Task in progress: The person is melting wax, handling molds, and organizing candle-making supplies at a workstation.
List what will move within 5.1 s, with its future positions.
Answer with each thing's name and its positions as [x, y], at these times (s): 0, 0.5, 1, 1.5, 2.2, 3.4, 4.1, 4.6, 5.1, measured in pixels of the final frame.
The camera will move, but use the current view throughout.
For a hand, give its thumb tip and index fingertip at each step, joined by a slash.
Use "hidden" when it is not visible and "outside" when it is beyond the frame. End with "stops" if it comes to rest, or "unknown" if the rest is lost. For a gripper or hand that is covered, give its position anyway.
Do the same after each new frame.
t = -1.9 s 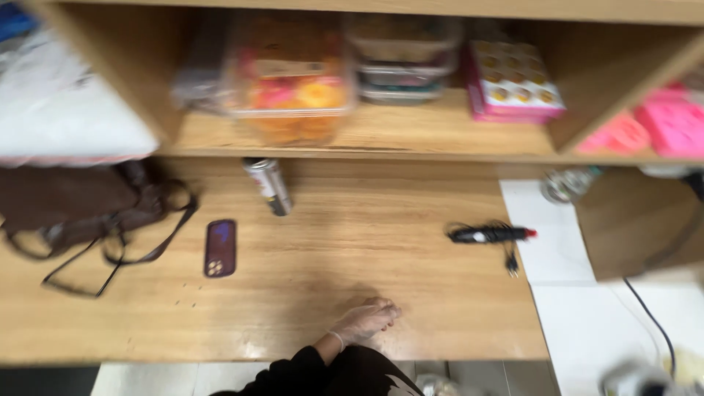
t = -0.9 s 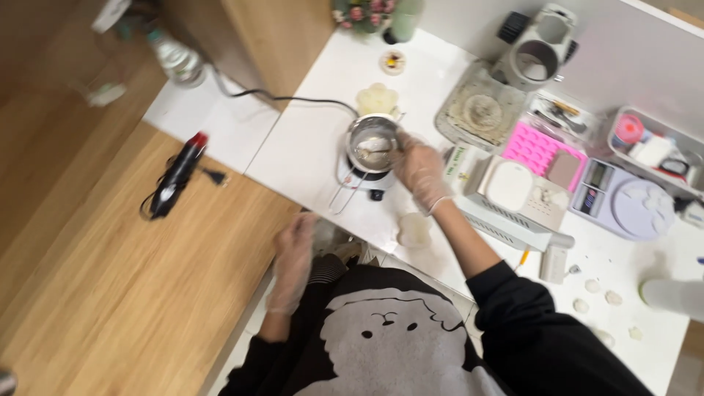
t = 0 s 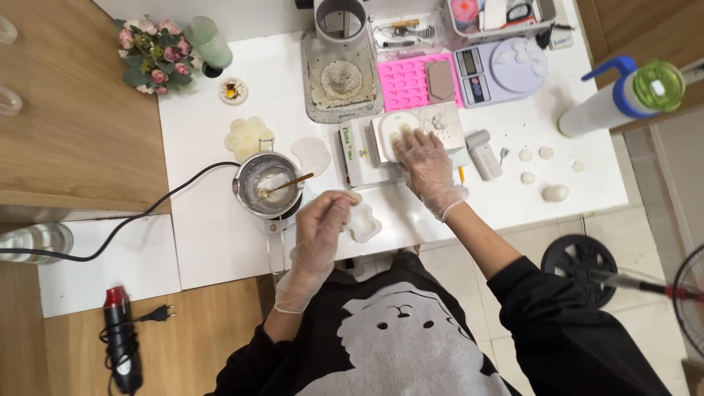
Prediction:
translucent rounded silicone mold: [400, 136] [447, 114] [484, 95] [489, 94] [475, 90] [498, 126] [492, 145] [509, 116] [498, 112]
white wax tablet lettered NATURAL: [400, 136] [447, 114] [484, 95] [489, 94] [475, 90] [498, 126] [492, 145] [509, 116] [498, 112]
left hand: [342, 201]/[353, 201] [405, 118]/[410, 114] [444, 97]/[448, 92] [469, 100]/[464, 89] [447, 96]/[445, 89] [455, 98]/[470, 101] [464, 103]/[457, 112] [464, 103]/[479, 118] [429, 103]/[447, 108]
right hand: [403, 163]/[396, 136] [441, 151]/[439, 132] [491, 114]/[480, 113] [498, 113]/[490, 113] [499, 114]/[486, 122] [512, 105]/[499, 114] [492, 134]/[483, 134] [514, 116]/[498, 114] [520, 132]/[489, 93]

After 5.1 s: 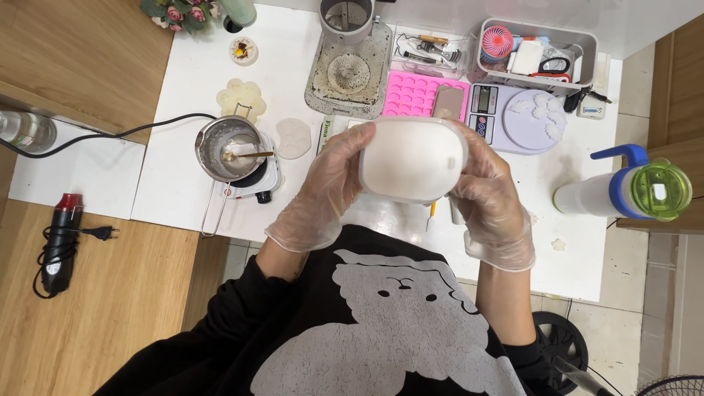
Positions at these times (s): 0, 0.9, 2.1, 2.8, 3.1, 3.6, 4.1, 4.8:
translucent rounded silicone mold: [411, 161] [403, 158] [422, 138] [417, 127] [408, 136] [401, 142] [404, 145] [408, 145]
white wax tablet lettered NATURAL: [411, 161] [403, 158] [421, 138] [416, 125] [407, 134] [399, 141] [404, 143] [408, 145]
left hand: [364, 121]/[395, 131] [391, 108]/[402, 117] [417, 113]/[398, 91] [412, 134]/[406, 103] [401, 138]/[396, 111] [396, 144]/[391, 124] [383, 132]/[408, 132] [374, 141]/[403, 97]
right hand: [455, 185]/[442, 131] [441, 165]/[439, 122] [450, 141]/[440, 145] [422, 146]/[429, 148] [403, 157]/[414, 153] [406, 152]/[418, 159] [395, 166]/[406, 157] [399, 188]/[394, 175]

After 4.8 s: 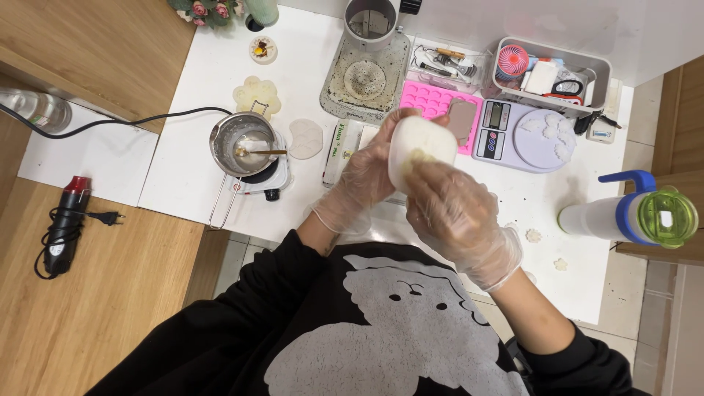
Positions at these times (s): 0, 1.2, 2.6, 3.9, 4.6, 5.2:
translucent rounded silicone mold: [422, 154] [426, 137] [414, 151] [435, 128] [487, 132] [410, 163]
white wax tablet lettered NATURAL: [422, 154] [427, 134] [414, 143] [418, 130] [417, 136] [392, 115]
left hand: [391, 147]/[421, 108] [422, 148]/[421, 103] [418, 134]/[429, 125] [425, 135]/[434, 100] [398, 117]/[418, 109] [356, 94]/[381, 90]
right hand: [410, 195]/[408, 181] [416, 155]/[424, 140] [421, 143]/[430, 115] [450, 142]/[442, 120] [506, 114]/[502, 111] [424, 139]/[425, 126]

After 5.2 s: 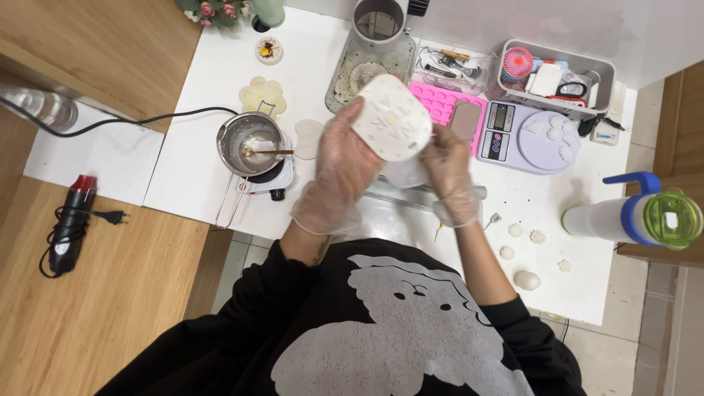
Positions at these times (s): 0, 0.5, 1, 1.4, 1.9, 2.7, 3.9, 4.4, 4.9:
translucent rounded silicone mold: [408, 165] [390, 162] [402, 172] stops
white wax tablet lettered NATURAL: [391, 118] [360, 120] [412, 129] [422, 129] [446, 140] [455, 143] [420, 145] [397, 157] [391, 147]
left hand: [355, 98]/[379, 93] [324, 106]/[348, 87] [388, 121]/[390, 93] [398, 133]/[394, 105] [419, 148]/[422, 124] [424, 177]/[430, 129] [397, 130]/[406, 127] [355, 110]/[417, 100] [379, 126]/[422, 110]
right hand: [422, 141]/[422, 128] [402, 139]/[400, 116] [433, 133]/[425, 128] [456, 126]/[446, 124] [477, 122]/[462, 118] [506, 116]/[481, 118] [443, 144]/[435, 140] [427, 127]/[465, 87] [383, 154]/[407, 98]

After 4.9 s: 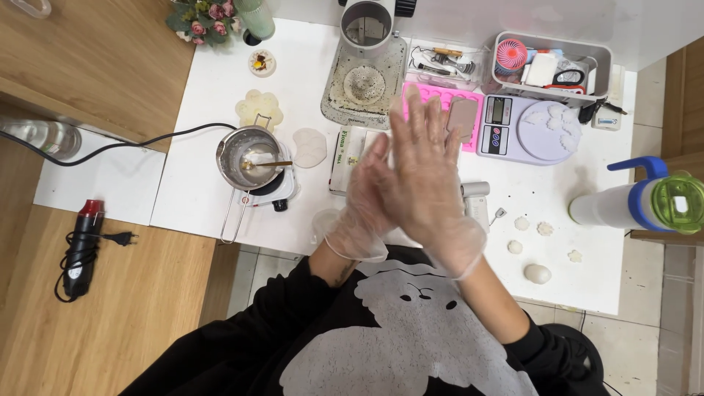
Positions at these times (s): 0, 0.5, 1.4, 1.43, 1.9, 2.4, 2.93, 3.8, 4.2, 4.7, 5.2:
white wax tablet lettered NATURAL: [389, 151] [381, 140] [405, 151] [406, 151] [415, 149] [407, 148] [416, 171] [416, 162] [418, 160] [424, 140] [420, 144]
left hand: [376, 131]/[419, 111] [320, 106]/[379, 68] [366, 115]/[389, 124] [366, 115]/[389, 124] [374, 119]/[394, 129] [365, 110]/[398, 118] [388, 120]/[412, 130] [391, 110]/[425, 130] [393, 117]/[431, 131] [388, 126]/[402, 116] [414, 152]/[406, 98]
right hand: [380, 159]/[401, 102] [416, 151]/[386, 149] [447, 149]/[413, 133] [448, 149]/[414, 133] [460, 143]/[423, 129] [451, 143]/[413, 133] [467, 125]/[422, 142] [462, 127]/[422, 133] [465, 128]/[426, 139] [481, 132]/[442, 131] [447, 147]/[443, 138]

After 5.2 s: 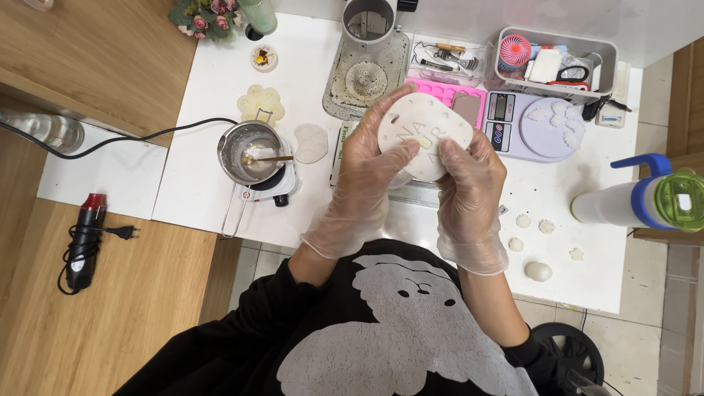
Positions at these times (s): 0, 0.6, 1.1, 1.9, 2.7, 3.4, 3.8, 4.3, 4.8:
white wax tablet lettered NATURAL: [424, 137] [438, 127] [395, 146] [402, 156] [401, 159] [339, 174] [234, 202] [199, 201] hidden
left hand: [416, 146]/[409, 91] [367, 107]/[388, 89] [361, 109]/[429, 105] [377, 117]/[382, 99] [354, 115]/[422, 110] [281, 121]/[360, 99] [168, 144]/[260, 133] [151, 148]/[219, 139] [269, 212]/[285, 152]
right hand: [451, 141]/[448, 131] [439, 147]/[454, 122] [382, 155]/[407, 94] [467, 127]/[403, 107] [443, 126]/[443, 71] [346, 212]/[368, 132] [258, 265]/[273, 189] [225, 322]/[223, 240] [292, 212]/[295, 152]

